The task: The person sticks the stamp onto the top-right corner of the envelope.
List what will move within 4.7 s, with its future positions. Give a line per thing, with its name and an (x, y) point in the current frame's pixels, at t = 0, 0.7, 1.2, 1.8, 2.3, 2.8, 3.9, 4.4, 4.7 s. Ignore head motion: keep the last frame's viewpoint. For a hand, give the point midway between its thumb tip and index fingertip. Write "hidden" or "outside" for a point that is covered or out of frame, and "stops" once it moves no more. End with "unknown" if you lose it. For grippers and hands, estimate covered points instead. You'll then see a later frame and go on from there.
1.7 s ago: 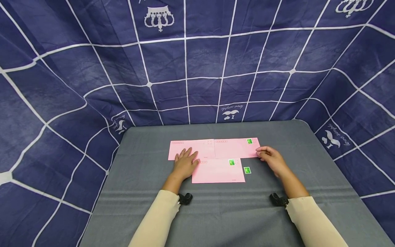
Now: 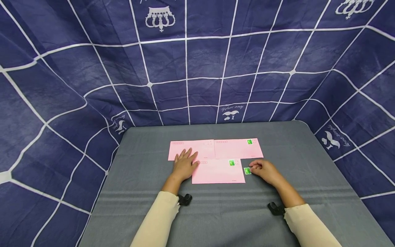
green postage stamp with white border: (248, 171) (247, 171) (249, 171) (249, 170) (249, 166) (249, 161) (238, 155) (230, 152) (226, 150)
right hand: (250, 170) (250, 171) (251, 171) (252, 170) (253, 167) (253, 163) (241, 154) (232, 151) (229, 149)

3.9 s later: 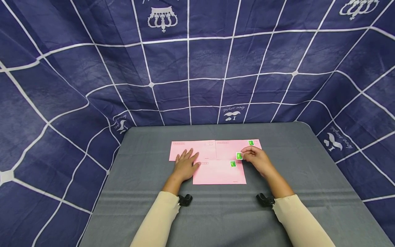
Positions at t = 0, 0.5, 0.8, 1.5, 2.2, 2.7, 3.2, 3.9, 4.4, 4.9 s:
green postage stamp with white border: (239, 156) (231, 153) (227, 150) (221, 146) (216, 143) (213, 144) (211, 144) (208, 144) stops
right hand: (242, 155) (234, 152) (230, 150) (222, 144) (218, 142) (215, 142) (212, 143) (209, 143) stops

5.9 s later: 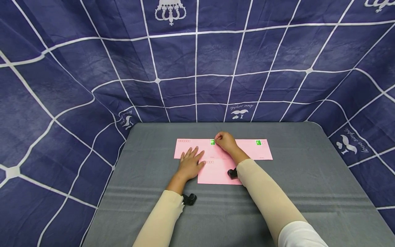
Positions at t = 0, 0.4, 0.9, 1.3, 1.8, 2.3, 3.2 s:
right hand: (214, 141) (214, 141) (214, 141) (214, 141) (215, 140) (215, 138) (224, 135)

